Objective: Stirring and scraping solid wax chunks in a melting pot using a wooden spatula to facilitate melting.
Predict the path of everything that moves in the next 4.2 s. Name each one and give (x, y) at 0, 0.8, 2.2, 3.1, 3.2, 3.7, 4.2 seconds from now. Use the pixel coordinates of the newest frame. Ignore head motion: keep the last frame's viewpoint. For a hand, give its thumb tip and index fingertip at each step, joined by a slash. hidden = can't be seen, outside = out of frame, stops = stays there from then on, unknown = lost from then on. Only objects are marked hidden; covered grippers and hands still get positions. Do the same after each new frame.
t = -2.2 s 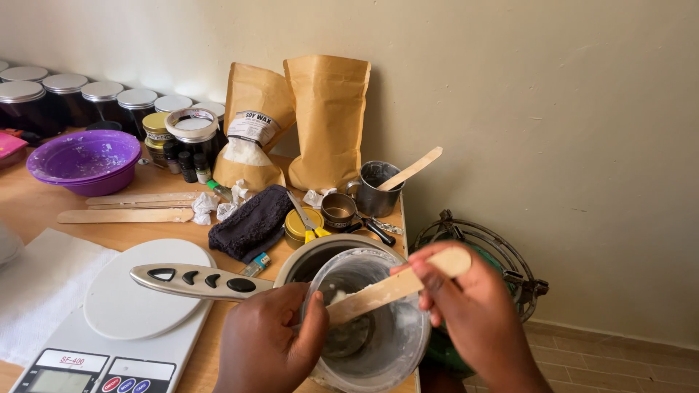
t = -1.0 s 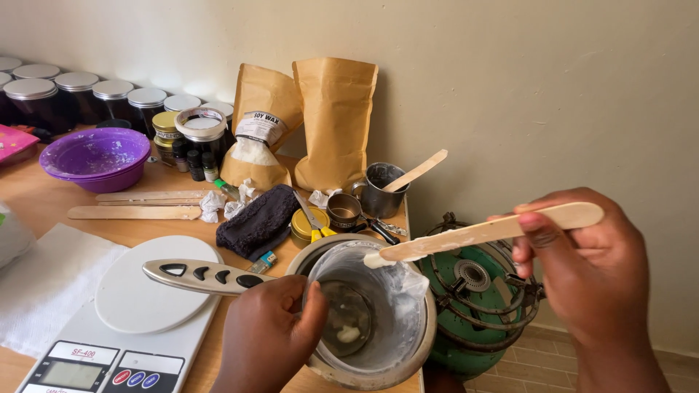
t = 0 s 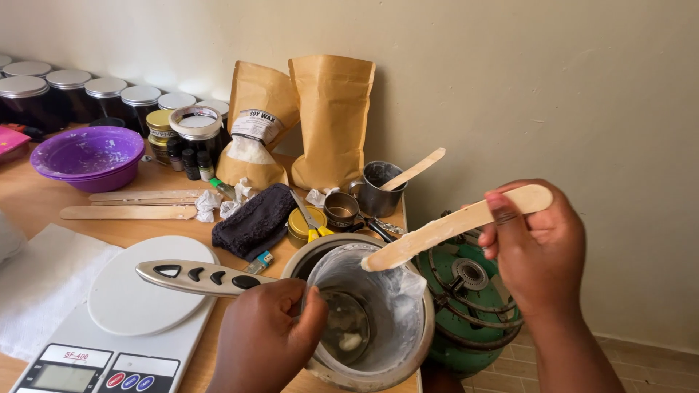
wooden spatula stick: (457, 225) (390, 260) (447, 253) (378, 297) (372, 302) (403, 311) (383, 333)
right hand: (496, 192)/(495, 197) (434, 224)/(425, 225) (481, 225)/(473, 230) (394, 293)/(384, 293) (375, 308)/(378, 305) (423, 315)/(395, 308) (400, 323)/(381, 320)

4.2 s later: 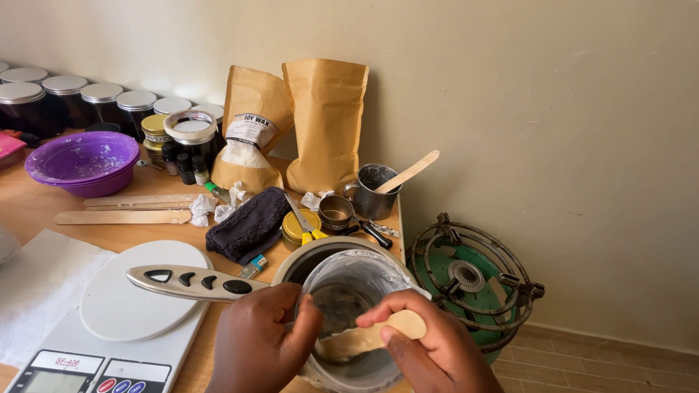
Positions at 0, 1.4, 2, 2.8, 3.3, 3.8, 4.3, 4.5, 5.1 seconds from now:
wooden spatula stick: (371, 336) (382, 340) (381, 332) (388, 333) (388, 333) (388, 333) (382, 332) (367, 351) (372, 332)
right hand: (389, 326)/(371, 323) (398, 332)/(393, 316) (400, 326)/(410, 297) unknown

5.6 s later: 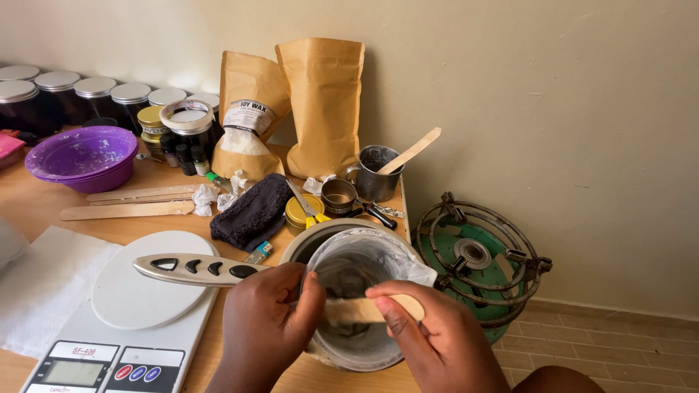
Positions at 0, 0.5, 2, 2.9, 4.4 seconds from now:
wooden spatula stick: (371, 310) (387, 283) (404, 314) (425, 305) (421, 312)
wooden spatula stick: (128, 211) (128, 211) (125, 208) (206, 156) (353, 315)
clear plastic measuring jug: (367, 296) (367, 298) (347, 293) stops
left hand: (312, 278)/(295, 312) (315, 278)/(291, 314) (102, 227)/(120, 206) (190, 171)/(180, 174) (352, 318)/(331, 341)
right hand: (386, 305)/(369, 297) (408, 296)/(395, 276) (419, 302)/(408, 295) (451, 296)/(432, 281) (435, 318)/(432, 305)

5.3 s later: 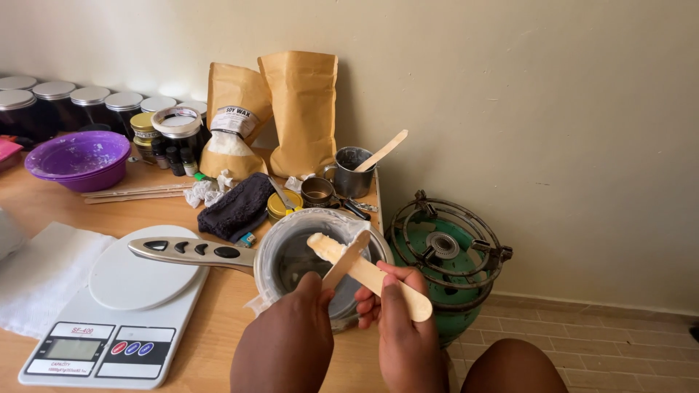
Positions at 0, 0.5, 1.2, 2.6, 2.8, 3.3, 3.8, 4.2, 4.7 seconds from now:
wooden spatula stick: (370, 275) (386, 282) (392, 291) (352, 288) (353, 286) (354, 288) (365, 293) (368, 286) (374, 297)
wooden spatula stick: (330, 282) (304, 267) (310, 278) (312, 297) (315, 304) (324, 306) (310, 283) (330, 307) (311, 295)
left hand: (326, 295)/(312, 314) (308, 279)/(297, 298) (296, 297)/(306, 301) (310, 310)/(290, 328) (312, 321)/(295, 333) (310, 337)/(311, 332) (298, 311)/(295, 314) (315, 327)/(307, 330) (295, 333)/(296, 318)
right hand: (392, 279)/(376, 266) (411, 290)/(394, 274) (419, 295)/(401, 279) (351, 299)/(344, 301) (355, 298)/(346, 297) (358, 300)/(347, 302) (374, 307)/(363, 307) (372, 298)/(361, 300) (380, 308)/(370, 307)

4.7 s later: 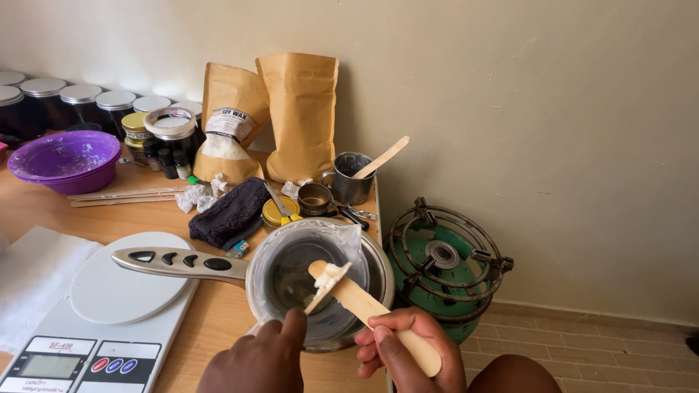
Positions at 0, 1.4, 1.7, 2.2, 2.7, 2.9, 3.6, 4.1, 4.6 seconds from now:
wooden spatula stick: (375, 317) (394, 330) (399, 331) (379, 314) (367, 299) (376, 304) (414, 341) (395, 345) (405, 335)
wooden spatula stick: (308, 310) (308, 300) (302, 297) (294, 301) (317, 315) (310, 309) (284, 302) (291, 300) (274, 307)
left hand: (290, 351)/(291, 334) (282, 342)/(292, 318) (282, 328)/(289, 325) (284, 323)/(284, 323) (307, 347)/(302, 338) (293, 342)/(296, 325) (288, 317)/(264, 327) (289, 332)/(277, 303) (266, 330)/(262, 322)
right hand: (381, 329)/(370, 327) (405, 362)/(397, 350) (422, 360)/(412, 356) (392, 316)/(372, 304) (384, 293)/(358, 292) (398, 299)/(373, 294) (439, 358)/(421, 344) (403, 375)/(406, 329) unknown

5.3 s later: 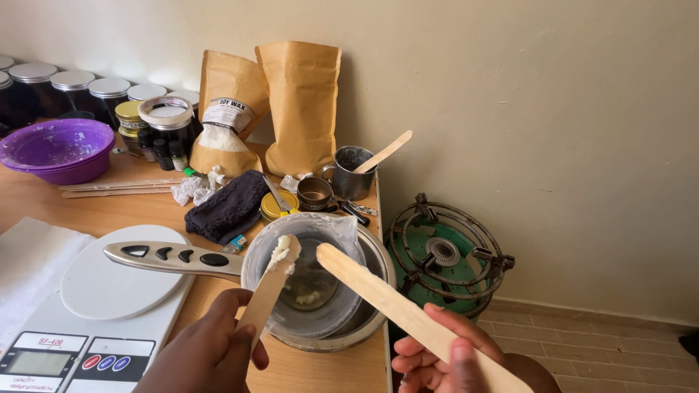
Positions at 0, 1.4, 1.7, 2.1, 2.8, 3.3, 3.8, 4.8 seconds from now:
wooden spatula stick: (421, 324) (343, 315) (355, 316) (320, 342) (339, 319) (334, 347) (352, 321) (367, 314)
wooden spatula stick: (258, 310) (276, 320) (268, 314) (266, 313) (272, 327) (265, 307) (265, 312) (246, 313)
left hand: (247, 327)/(255, 307) (280, 341)/(273, 305) (271, 339)/(260, 299) (270, 336)/(265, 304) (275, 354)/(277, 326) (271, 331)/(273, 344) (272, 336)/(275, 345) (255, 336)/(247, 359)
right hand: (464, 346)/(434, 308) (353, 343)/(346, 318) (366, 349)/(358, 318) (331, 378)/(330, 356) (349, 363)/(345, 335) (340, 384)/(341, 366) (356, 372)/(357, 337) (381, 348)/(374, 314)

